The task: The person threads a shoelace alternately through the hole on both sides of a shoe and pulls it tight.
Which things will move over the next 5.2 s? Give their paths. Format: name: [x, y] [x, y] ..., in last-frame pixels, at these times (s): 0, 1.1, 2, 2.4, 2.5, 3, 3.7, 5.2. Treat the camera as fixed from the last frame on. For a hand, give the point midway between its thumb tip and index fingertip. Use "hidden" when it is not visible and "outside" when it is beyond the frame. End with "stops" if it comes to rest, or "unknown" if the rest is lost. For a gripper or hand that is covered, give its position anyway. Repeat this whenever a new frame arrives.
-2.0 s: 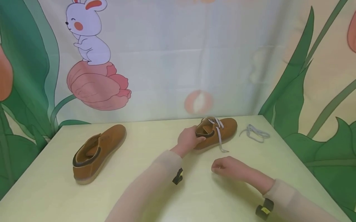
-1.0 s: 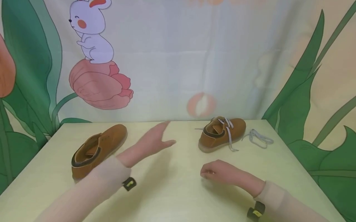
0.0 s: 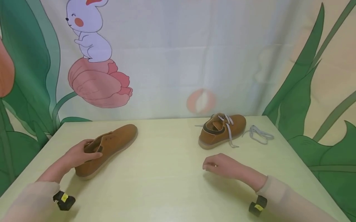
brown leather shoe: [107, 149] [155, 151] [167, 153] stops
light gray shoelace: [260, 134] [260, 134] [268, 136] [268, 135] [266, 136] [249, 143] [244, 151] [189, 162]
left hand: [102, 143] [145, 144] [160, 144] [167, 147] [167, 147] [167, 144] [166, 144] [162, 148]
right hand: [197, 162] [206, 151] [237, 130] [236, 129] [236, 125] [224, 118] [179, 147] [175, 127]

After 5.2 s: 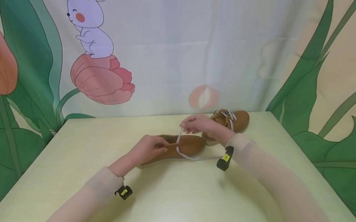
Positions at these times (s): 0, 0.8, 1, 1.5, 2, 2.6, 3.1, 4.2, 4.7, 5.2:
light gray shoelace: [192, 158] [183, 152] [183, 153] [187, 153] [186, 152] [186, 153] [187, 153] [181, 150] stops
left hand: [165, 145] [164, 144] [162, 133] [161, 131] [160, 129] [161, 131] stops
right hand: [177, 124] [218, 80] [212, 89] [180, 128] [176, 135] [171, 131] [170, 131] [203, 81] [174, 114] [170, 126]

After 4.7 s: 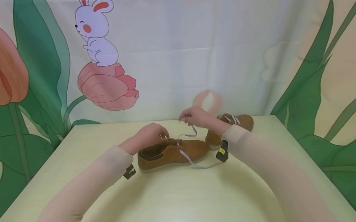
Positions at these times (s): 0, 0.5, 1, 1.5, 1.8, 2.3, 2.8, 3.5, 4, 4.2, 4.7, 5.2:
light gray shoelace: [185, 155] [185, 154] [185, 156] [186, 157] [192, 164] [188, 138] [184, 161] [181, 155] [180, 151] [181, 151] [182, 155] [182, 155]
left hand: [165, 136] [165, 137] [166, 138] [166, 146] [166, 147] [166, 147] [166, 151] [165, 151] [166, 149] [166, 150] [164, 149] [166, 135]
right hand: [177, 118] [173, 131] [174, 134] [179, 145] [178, 149] [178, 149] [170, 150] [173, 128] [165, 106] [157, 108] [149, 117] [214, 151]

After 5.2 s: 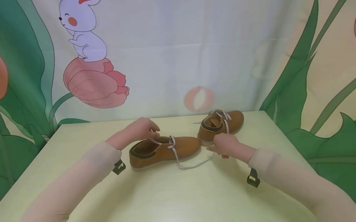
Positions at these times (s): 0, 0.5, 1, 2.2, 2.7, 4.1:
light gray shoelace: [176, 154] [179, 153] [179, 153] [175, 147] [174, 147] [171, 138]
right hand: [207, 147] [215, 147] [202, 141] [165, 130] [165, 136] [160, 109]

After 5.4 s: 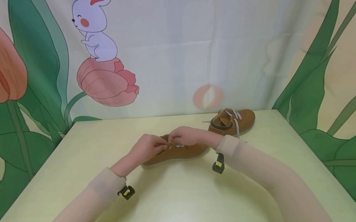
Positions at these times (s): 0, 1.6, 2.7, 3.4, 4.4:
brown leather shoe: [174, 152] [167, 148] [173, 150] stops
left hand: [164, 143] [148, 137] [162, 134] [163, 132] [162, 135]
right hand: [169, 139] [162, 164] [169, 113] [173, 133] [168, 103]

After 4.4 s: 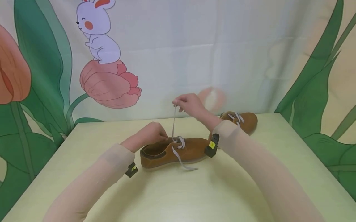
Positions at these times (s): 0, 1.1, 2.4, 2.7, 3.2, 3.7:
brown leather shoe: [175, 154] [175, 153] [187, 130] [198, 127] [204, 131] [217, 128]
light gray shoelace: [178, 144] [179, 146] [191, 123] [205, 121] [214, 122] [225, 121]
left hand: [164, 137] [151, 147] [172, 129] [185, 125] [193, 131] [206, 129]
right hand: [170, 105] [193, 146] [212, 173] [212, 176] stops

